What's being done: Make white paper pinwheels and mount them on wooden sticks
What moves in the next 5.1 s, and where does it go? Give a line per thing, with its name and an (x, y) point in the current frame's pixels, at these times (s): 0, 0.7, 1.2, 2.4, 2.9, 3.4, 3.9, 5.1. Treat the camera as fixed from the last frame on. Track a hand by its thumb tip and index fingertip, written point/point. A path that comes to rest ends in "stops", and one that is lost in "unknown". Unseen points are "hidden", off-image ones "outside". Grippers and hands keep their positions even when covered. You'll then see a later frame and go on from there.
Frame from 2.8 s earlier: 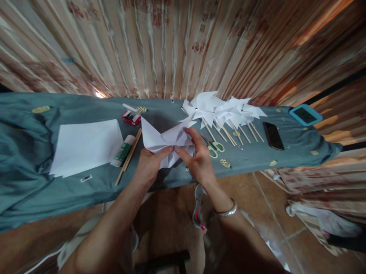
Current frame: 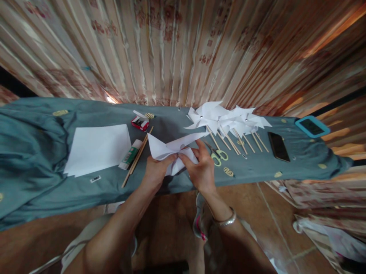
right hand: (180, 155)/(190, 137) (180, 154)/(190, 138) (180, 155)/(189, 140) (179, 153)/(187, 141) stops

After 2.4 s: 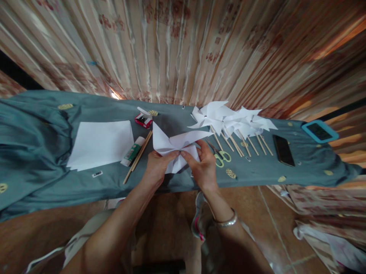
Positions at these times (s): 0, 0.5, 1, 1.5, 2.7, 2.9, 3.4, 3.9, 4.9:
white paper pinwheel: (178, 149) (178, 149) (178, 150) (179, 151) (179, 152) (179, 151) (183, 149) (199, 144) (195, 165)
wooden stick: (142, 151) (142, 151) (142, 151) (142, 151) (142, 151) (142, 151) (142, 151) (146, 140) (178, 159)
left hand: (182, 151)/(177, 146) (182, 151)/(176, 147) (182, 152)/(177, 149) (185, 154)/(179, 149) (182, 154)/(178, 150) (182, 156)/(179, 153) (176, 149)/(177, 151) (147, 141)/(150, 143) (181, 156)/(177, 150)
right hand: (181, 152)/(190, 140) (181, 152)/(190, 141) (181, 152)/(189, 142) (183, 152)/(190, 141) (182, 154)/(190, 142) (181, 155)/(189, 143) (187, 152)/(194, 143) (202, 145)/(208, 141) (202, 168)/(204, 163)

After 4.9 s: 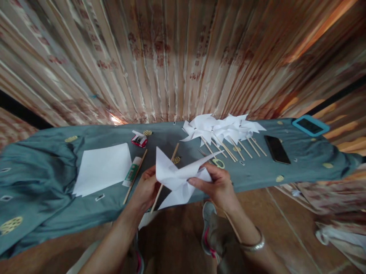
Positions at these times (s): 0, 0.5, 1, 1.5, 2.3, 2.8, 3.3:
white paper pinwheel: (183, 179) (186, 207) (192, 212) (192, 214) (167, 224) (171, 226) (177, 227)
wooden stick: (165, 177) (176, 191) (178, 195) (180, 196) (162, 196) (167, 202) (163, 201)
left hand: (172, 172)/(169, 166) (181, 189)/(179, 186) (181, 194)/(181, 196) (182, 197)/(182, 194) (170, 189)/(172, 182) (176, 200)/(179, 200) (172, 198)/(176, 196)
right hand: (189, 181)/(191, 176) (203, 202)/(190, 196) (203, 210)/(199, 195) (207, 210)/(200, 195) (189, 214)/(175, 214) (193, 212)/(178, 209) (191, 218)/(181, 208)

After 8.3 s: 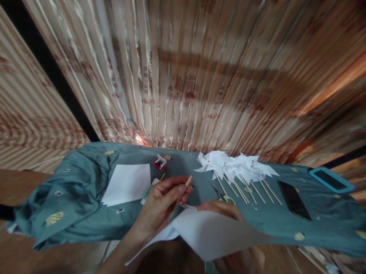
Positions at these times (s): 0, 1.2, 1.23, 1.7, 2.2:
white paper pinwheel: (194, 230) (211, 244) (211, 244) (210, 241) (209, 245)
wooden stick: (182, 193) (196, 201) stops
left hand: (190, 187)/(190, 182) (204, 193)/(203, 188) (204, 194)/(203, 189) (202, 194)/(202, 190) (202, 194)/(202, 192)
right hand: (207, 225)/(199, 208) (225, 234)/(216, 216) (225, 233)/(217, 215) (221, 232)/(215, 214) (224, 238)/(215, 215)

